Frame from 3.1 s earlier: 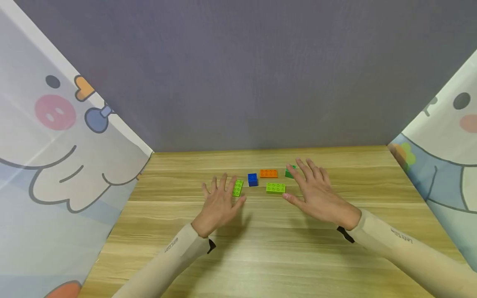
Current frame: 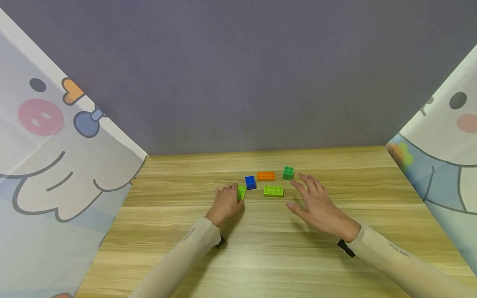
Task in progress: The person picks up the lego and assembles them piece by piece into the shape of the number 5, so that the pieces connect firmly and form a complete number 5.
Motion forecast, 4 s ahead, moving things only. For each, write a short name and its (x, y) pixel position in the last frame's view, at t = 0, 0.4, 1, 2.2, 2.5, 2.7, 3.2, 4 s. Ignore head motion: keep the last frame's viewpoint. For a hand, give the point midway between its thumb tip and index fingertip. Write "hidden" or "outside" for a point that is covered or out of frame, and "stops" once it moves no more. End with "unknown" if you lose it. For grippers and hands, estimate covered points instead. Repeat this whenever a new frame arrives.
flat lime green lego plate: (241, 192) (245, 200) (260, 216) stops
left hand: (239, 201) (239, 209) (254, 221) (256, 219) (253, 217) (252, 217) stops
right hand: (292, 196) (292, 196) (295, 189) (293, 185) (291, 182) (291, 178) (291, 175) (290, 169)

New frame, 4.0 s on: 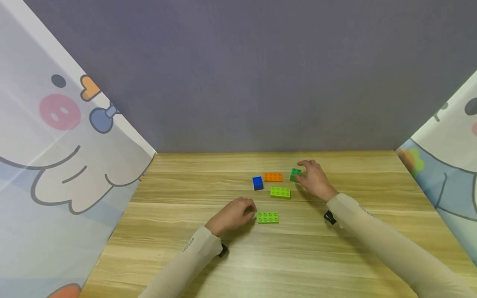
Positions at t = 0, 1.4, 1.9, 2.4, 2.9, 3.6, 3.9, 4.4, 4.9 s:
dark green square lego brick: (296, 175) (296, 179) (292, 183) (284, 191) (279, 196) (276, 203) (275, 205) (275, 206) (273, 210)
left hand: (255, 217) (256, 217) (258, 214) (263, 208) (268, 204) (272, 206) (271, 207) (271, 209) (270, 213)
right hand: (299, 171) (298, 179) (294, 184) (286, 192) (282, 198) (278, 207) (276, 209) (276, 208) (276, 212)

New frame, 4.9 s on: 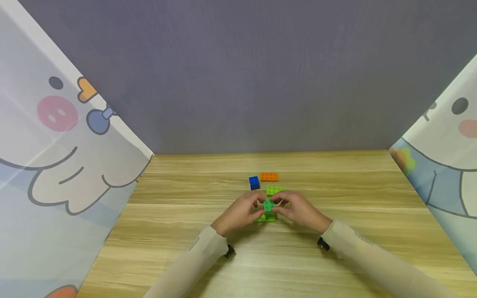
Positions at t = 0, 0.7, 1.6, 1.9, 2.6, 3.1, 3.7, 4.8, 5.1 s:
flat lime green lego plate: (264, 218) (264, 218) (261, 215) (261, 214) (261, 209) stops
left hand: (266, 212) (266, 215) (267, 217) (266, 218) (265, 211) (265, 208) (265, 205) (262, 204) (261, 203)
right hand: (271, 210) (271, 214) (272, 218) (271, 217) (270, 209) (270, 206) (273, 202) (280, 198) (281, 196)

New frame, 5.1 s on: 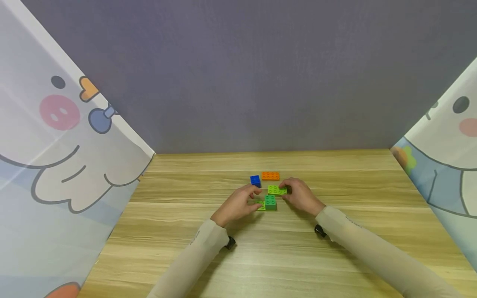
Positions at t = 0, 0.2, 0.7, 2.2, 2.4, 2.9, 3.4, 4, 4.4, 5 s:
thick lime green lego brick: (277, 190) (277, 190) (279, 186) (265, 191) (264, 194) stops
right hand: (282, 196) (283, 194) (283, 190) (273, 193) (272, 196) (272, 200) stops

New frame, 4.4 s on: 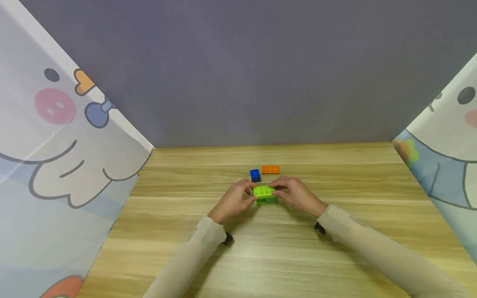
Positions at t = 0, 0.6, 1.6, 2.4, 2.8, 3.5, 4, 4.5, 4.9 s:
blue square lego brick: (255, 175) (255, 175) (255, 175) (256, 175) (256, 175) (253, 172) (253, 171) (254, 180) (257, 185)
left hand: (258, 196) (257, 194) (254, 175) (255, 175) (255, 176) (252, 173) (251, 173) (253, 182) (256, 188)

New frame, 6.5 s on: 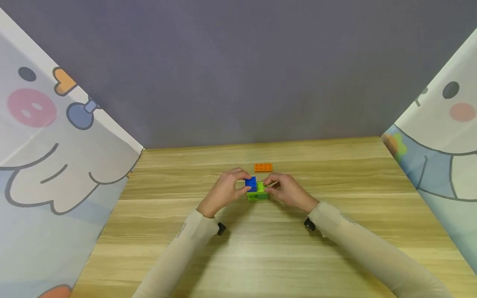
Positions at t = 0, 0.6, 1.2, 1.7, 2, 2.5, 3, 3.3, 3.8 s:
right hand: (265, 192) (264, 191) (264, 192) (263, 189) (266, 181) (271, 175) (267, 170) stops

